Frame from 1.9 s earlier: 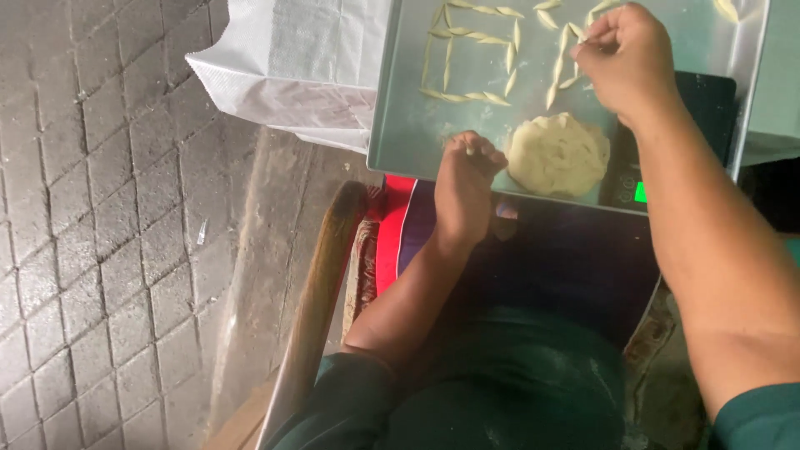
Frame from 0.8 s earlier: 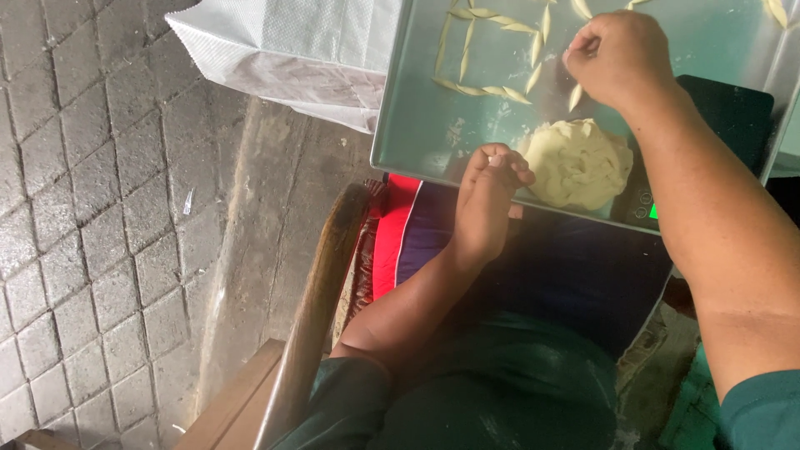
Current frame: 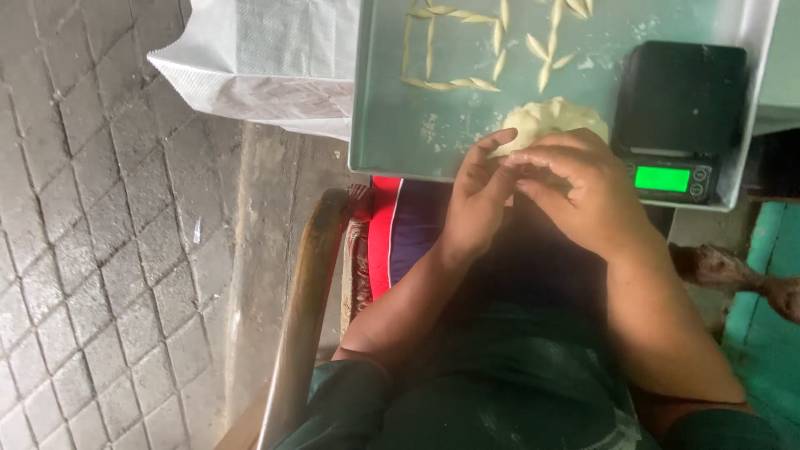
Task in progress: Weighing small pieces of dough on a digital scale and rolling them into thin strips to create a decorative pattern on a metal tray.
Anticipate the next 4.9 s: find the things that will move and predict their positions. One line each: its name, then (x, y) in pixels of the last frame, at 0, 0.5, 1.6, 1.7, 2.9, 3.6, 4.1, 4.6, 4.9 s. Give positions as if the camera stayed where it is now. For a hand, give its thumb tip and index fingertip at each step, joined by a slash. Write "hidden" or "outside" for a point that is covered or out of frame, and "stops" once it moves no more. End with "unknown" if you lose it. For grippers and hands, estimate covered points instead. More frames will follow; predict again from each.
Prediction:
tapered dough strip: hidden hidden hidden (507, 221) (518, 230) (530, 228) (540, 227) (514, 211) (590, 61)
left hand: (514, 161)/(512, 136) (497, 182)/(563, 147) (466, 186)/(545, 138) (457, 178)/(535, 130) (461, 182)/(548, 128) (536, 170)/(617, 146) (465, 168)/(565, 129) (451, 180)/(530, 120) (474, 159)/(503, 144)
right hand: (518, 180)/(512, 158) (530, 244)/(534, 227) (527, 240)/(511, 235) (529, 239)/(516, 228) (534, 241)/(549, 212) (583, 168)/(603, 133) (650, 205)/(623, 112) (522, 212)/(524, 202) (596, 75)/(599, 66)

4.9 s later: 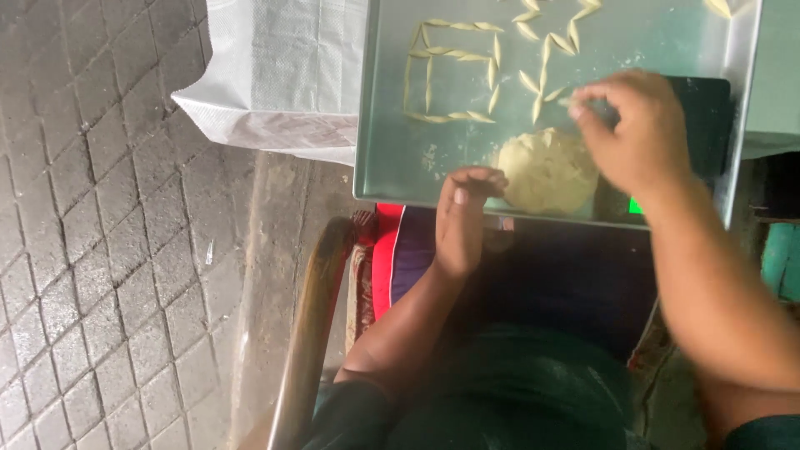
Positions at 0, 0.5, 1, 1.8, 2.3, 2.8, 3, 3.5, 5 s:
tapered dough strip: (566, 101) (553, 104) (544, 112) (559, 111) (538, 102) (535, 102) (541, 99) (535, 106) (567, 68)
left hand: (459, 192)/(487, 178) (502, 172)/(506, 158) (555, 196)/(508, 128) (553, 220)/(531, 143) (552, 221)/(529, 153) (549, 222)/(527, 154) (551, 222)/(530, 154) (551, 218)/(526, 160) (547, 228)/(522, 162)
right hand: (572, 113)/(574, 106) (559, 106)/(559, 99) (550, 118)/(550, 114) (562, 116)/(564, 110) (533, 116)/(546, 107) (535, 109)/(546, 106) (542, 109)/(551, 105) (533, 118)/(543, 115) (570, 77)/(570, 63)

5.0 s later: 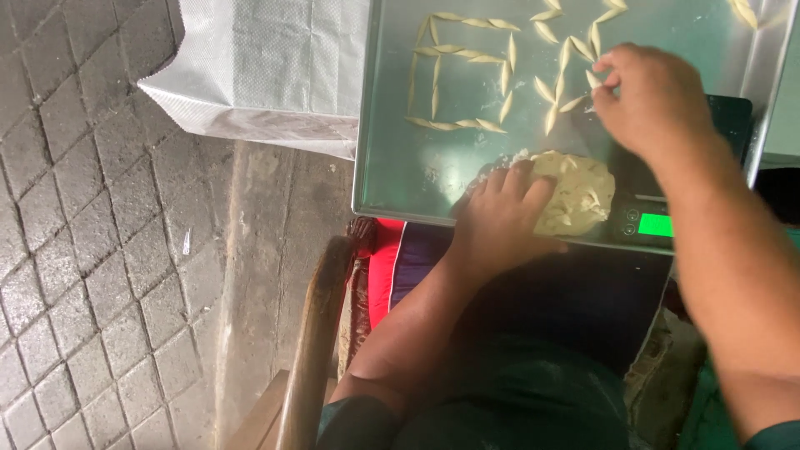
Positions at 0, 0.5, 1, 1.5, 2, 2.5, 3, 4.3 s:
large dough lump: (566, 194) (568, 189) (567, 190) (570, 187) (572, 198) (569, 201) (580, 202) (593, 216)
tapered dough strip: (594, 81) (575, 91) (570, 90) (576, 84) stops
small dough piece: hidden hidden hidden hidden hidden hidden (607, 202) (709, 159)
left hand: (562, 254)/(543, 187) (570, 252)/(543, 183) (566, 254)/(541, 185) (575, 248)/(548, 176) (563, 235)/(569, 164) (588, 228)/(586, 184) (591, 236)/(589, 190) (593, 242)/(591, 196)
right hand: (597, 91)/(597, 75) (595, 86)/(578, 84) (584, 84)/(576, 81) (630, 74)/(613, 71) (590, 218)/(599, 185) (593, 210)/(586, 197) (595, 231)/(597, 204) (711, 162)/(717, 154)

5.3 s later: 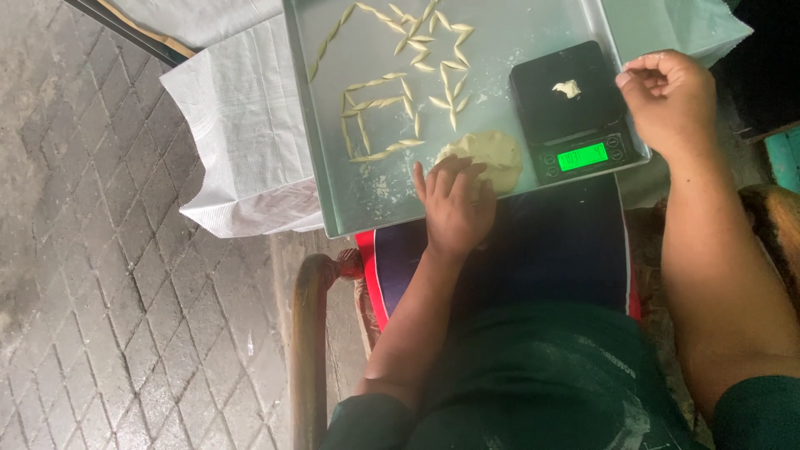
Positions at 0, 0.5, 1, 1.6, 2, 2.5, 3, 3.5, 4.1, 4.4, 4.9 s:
small dough piece: (568, 89) (541, 102) (516, 179) (560, 86) (564, 88) (564, 88) (564, 88) (537, 116) (553, 101) (562, 94) (562, 96)
left hand: (479, 180)/(483, 170) (497, 173)/(492, 155) (503, 175)/(505, 175) (467, 181)/(473, 174) (464, 179)/(464, 169) (461, 182)/(462, 172) (462, 182)/(462, 173) (477, 183)/(476, 168) (486, 182)/(485, 179) (463, 183)/(468, 176) (458, 183)/(465, 181)
right hand: (621, 78)/(623, 72) (548, 108)/(551, 100) (508, 187)/(500, 172) (566, 78)/(565, 81) (624, 66)/(599, 64) (625, 65)/(608, 62) (589, 77)/(584, 70) (537, 116)/(539, 109) (552, 105)/(549, 96) (577, 80)/(570, 81) (598, 79)/(601, 73)

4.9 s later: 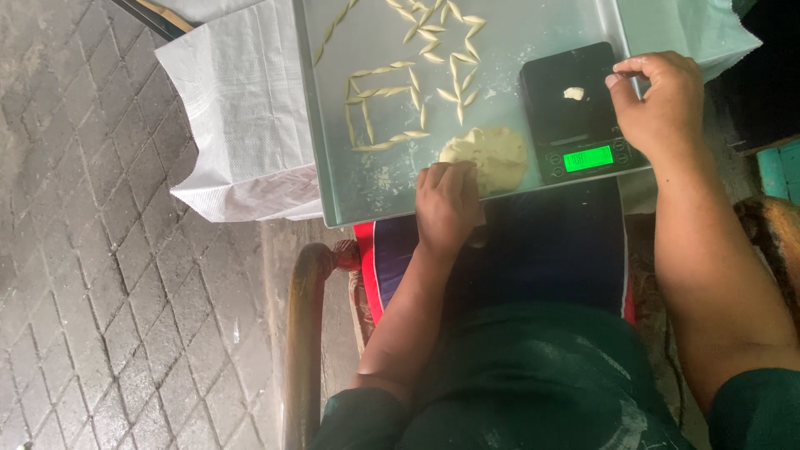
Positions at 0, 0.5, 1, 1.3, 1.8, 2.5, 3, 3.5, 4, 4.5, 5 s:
right hand: (612, 79)/(615, 73) (611, 81)/(613, 74) (610, 82)/(614, 74) (611, 82)/(613, 74) (565, 105)/(564, 94) (517, 121)/(520, 139) (587, 77)/(577, 75) (575, 92)/(572, 88) (602, 68)/(601, 54) (582, 81)/(583, 63) (579, 85)/(580, 67)

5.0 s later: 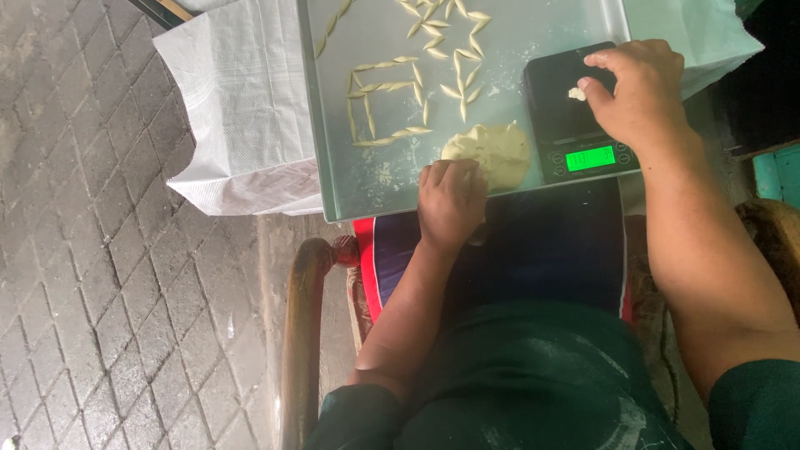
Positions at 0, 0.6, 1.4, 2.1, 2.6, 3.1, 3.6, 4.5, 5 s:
small dough piece: (576, 93) (497, 178) (536, 178) (532, 179) (540, 179) (509, 200) (515, 198) (527, 195) (519, 197)
left hand: (472, 174)/(473, 169) (504, 171)/(499, 161) (493, 194)/(491, 184) (479, 197)/(486, 181) (454, 187)/(479, 220) (488, 206)/(500, 189) (522, 205)/(513, 200) (495, 213)/(503, 212) (481, 206)/(493, 209)
right hand: (583, 83)/(586, 65) (509, 184)/(499, 170) (541, 181)/(534, 170) (540, 182)/(526, 188) (534, 192)/(522, 179) (519, 209)/(514, 194) (512, 214)/(512, 203) (532, 205)/(526, 200) (529, 207)/(518, 202)

